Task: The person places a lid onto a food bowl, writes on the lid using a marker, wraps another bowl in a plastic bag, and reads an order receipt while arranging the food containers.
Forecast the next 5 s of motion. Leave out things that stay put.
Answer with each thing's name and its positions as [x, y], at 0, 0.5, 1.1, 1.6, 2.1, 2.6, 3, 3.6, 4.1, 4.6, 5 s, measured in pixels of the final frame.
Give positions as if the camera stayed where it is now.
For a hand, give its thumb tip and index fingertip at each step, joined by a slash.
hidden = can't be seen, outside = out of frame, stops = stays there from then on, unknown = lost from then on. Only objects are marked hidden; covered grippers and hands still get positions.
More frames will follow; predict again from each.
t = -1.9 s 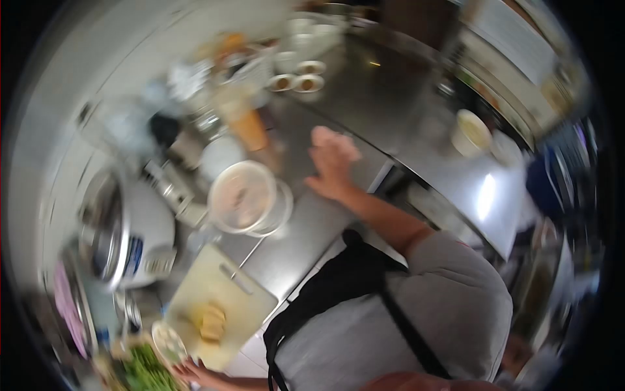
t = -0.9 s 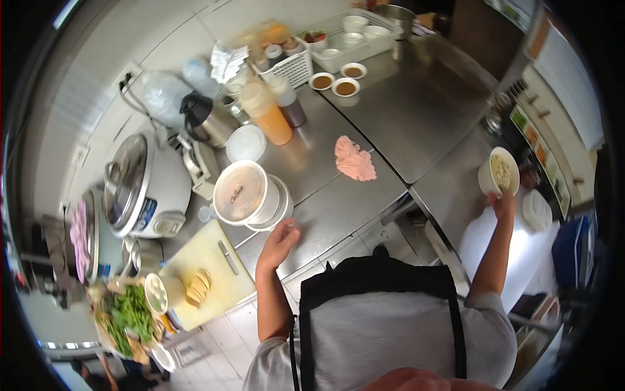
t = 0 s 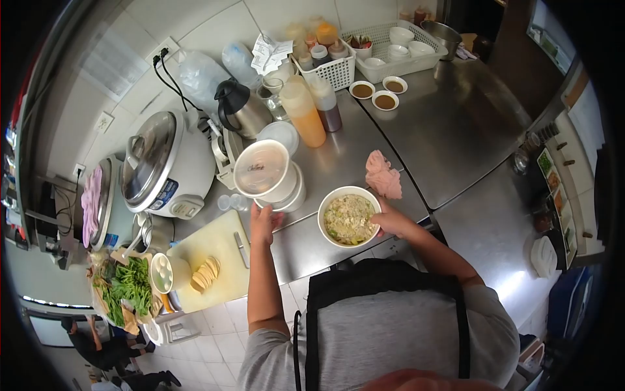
white paper bowl of noodles: [349, 217] [331, 219] [333, 223] [341, 216] [326, 209] [320, 210] stops
stack of two lidded white food containers: [269, 176] [328, 142] stops
pink cloth: [383, 176] [383, 176] [369, 182] [396, 208] [356, 240] [366, 173] [372, 185] [359, 194] [340, 206] stops
translucent round plastic lid: [279, 137] [279, 137] [279, 137] [279, 137] [279, 137] [279, 137] [276, 142] [248, 143] [254, 144] [259, 138] [261, 176]
translucent round plastic lid: hidden hidden hidden hidden hidden hidden hidden [241, 146] [246, 146] [251, 141] [252, 180]
left hand: [270, 205]/[263, 196] [311, 167]/[309, 161] [308, 208]/[312, 207] [313, 206]/[318, 206] [317, 230]/[309, 225] [279, 190]/[275, 184] [283, 165]/[279, 158] [233, 153]/[235, 155] [258, 169]/[253, 164] [260, 154]/[258, 156] [227, 165]/[238, 166]
right hand: [372, 220]/[366, 202] [353, 222]/[351, 203] [364, 188]/[363, 181] [380, 199]/[383, 196] [352, 218]/[355, 217] [366, 197]/[365, 178] [363, 203]/[361, 187] [336, 184]/[336, 177] [295, 194]/[297, 186] [310, 202]/[312, 194] [285, 208]/[280, 194]

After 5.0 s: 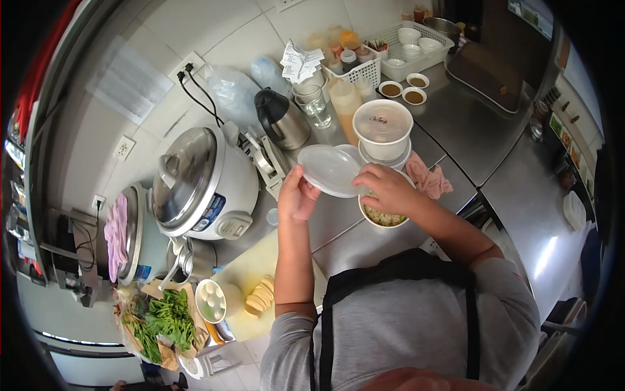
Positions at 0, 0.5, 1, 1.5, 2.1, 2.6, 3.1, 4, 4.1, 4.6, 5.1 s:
white paper bowl of noodles: [387, 203] [387, 203] [387, 203] [387, 203] [387, 203] [387, 203] [382, 206] [370, 225] [371, 225] [382, 222] [384, 222]
translucent round plastic lid: [331, 171] [340, 186] [349, 191] [344, 181] [356, 163] [389, 197] [381, 204] [368, 224] [368, 224] [379, 221] [382, 221]
translucent round plastic lid: [330, 173] [337, 185] [344, 189] [339, 180] [347, 165] [337, 156] [333, 166] stops
left hand: [296, 162]/[307, 163] [344, 187]/[340, 184] [347, 192]/[344, 188] [344, 191]/[341, 187] [345, 189]/[338, 171] [339, 177]/[333, 162] [369, 216]/[353, 197] [354, 240]/[344, 230] [350, 236]/[342, 227] [353, 224]/[347, 218] [357, 214]/[356, 209]
right hand: [365, 198]/[360, 183] [358, 205]/[356, 195] [363, 216]/[357, 201] [359, 209]/[358, 206] [364, 186]/[363, 187] [419, 185]/[420, 188] [410, 195]/[408, 196] [371, 199]/[370, 194] [374, 199]/[372, 194] [376, 196]/[375, 191] [374, 193]/[375, 192]

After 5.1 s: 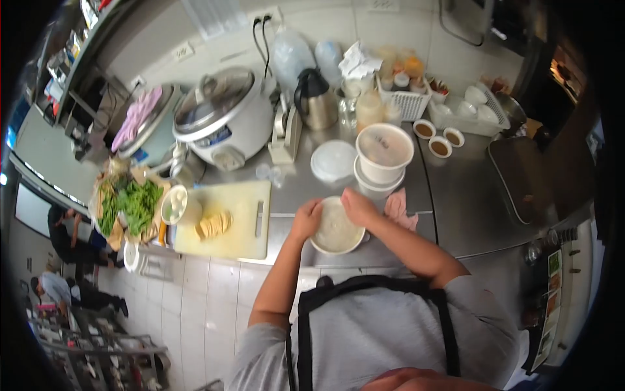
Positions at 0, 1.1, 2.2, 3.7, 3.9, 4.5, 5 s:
right hand: [343, 199]/[346, 199] [344, 200]/[346, 201] [327, 201]/[328, 201] [327, 201]/[331, 197] stops

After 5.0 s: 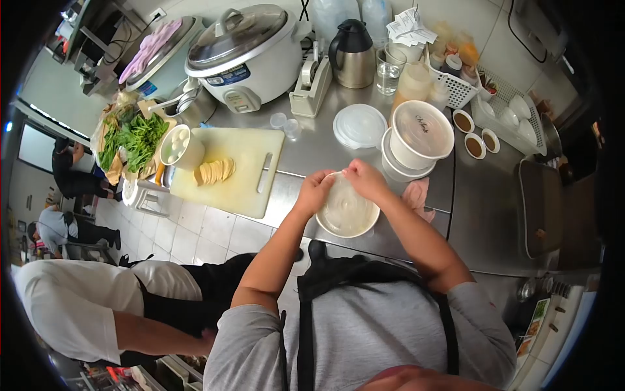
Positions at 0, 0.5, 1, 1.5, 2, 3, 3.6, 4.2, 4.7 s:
white paper bowl of noodles: [347, 205] [343, 204] [345, 204] [344, 204] [343, 205] [332, 191] stops
translucent round plastic lid: [347, 204] [343, 203] [344, 203] [344, 203] [343, 204] [331, 190] stops
left hand: [331, 178]/[336, 176] [326, 180]/[332, 175] [325, 178]/[332, 176] [327, 180]/[332, 174] [325, 176]/[324, 175] [260, 128]/[267, 126] [290, 104]/[287, 104] [294, 175]/[293, 177] [317, 186]/[309, 181]
right hand: [345, 172]/[352, 173] [347, 172]/[346, 169] [346, 170]/[347, 172] [347, 171]/[349, 171] [341, 172]/[344, 171] [282, 84]/[290, 94] [273, 170]/[282, 177] [387, 219]/[393, 229] [381, 205]/[379, 212]

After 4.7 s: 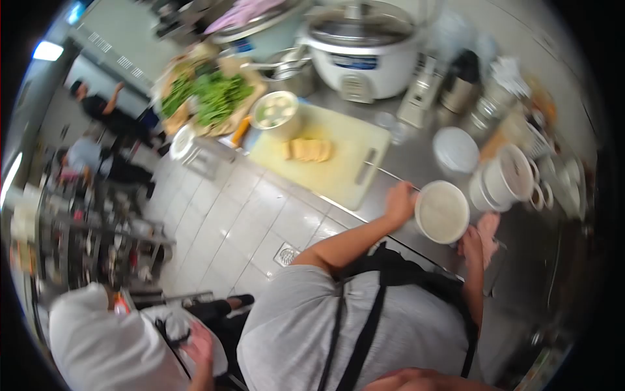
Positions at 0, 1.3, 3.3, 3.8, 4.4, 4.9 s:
white marker with black cap: hidden hidden [535, 225] [459, 186] [455, 191] [455, 192]
left hand: [417, 194]/[410, 187] [441, 74]/[431, 65] [423, 202]/[424, 207] [418, 178]/[412, 175] stops
right hand: [464, 227]/[459, 232] [411, 200]/[435, 177] [544, 226]/[534, 215] [438, 177]/[448, 183] [434, 182]/[442, 188] [436, 181]/[443, 187]

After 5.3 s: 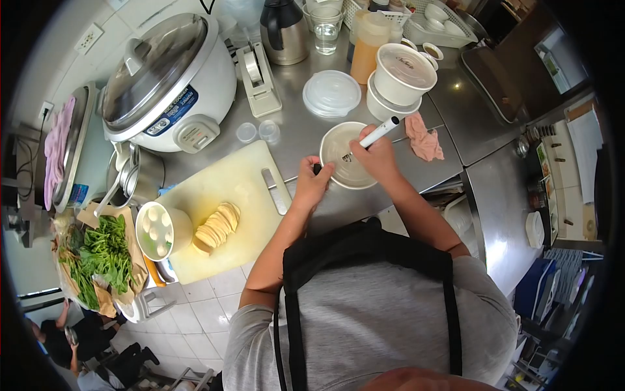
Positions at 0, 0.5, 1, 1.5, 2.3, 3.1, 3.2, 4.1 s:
white marker with black cap: [374, 136] [382, 128] [382, 129] [385, 128] [389, 127] [329, 158] [321, 162] [242, 37]
right hand: [353, 143]/[362, 143] [358, 140]/[367, 140] [358, 142]/[366, 141] [363, 139]/[372, 138] [369, 136]/[376, 135] [314, 168]/[319, 169] [307, 160]/[314, 168] [231, 43]/[250, 39]

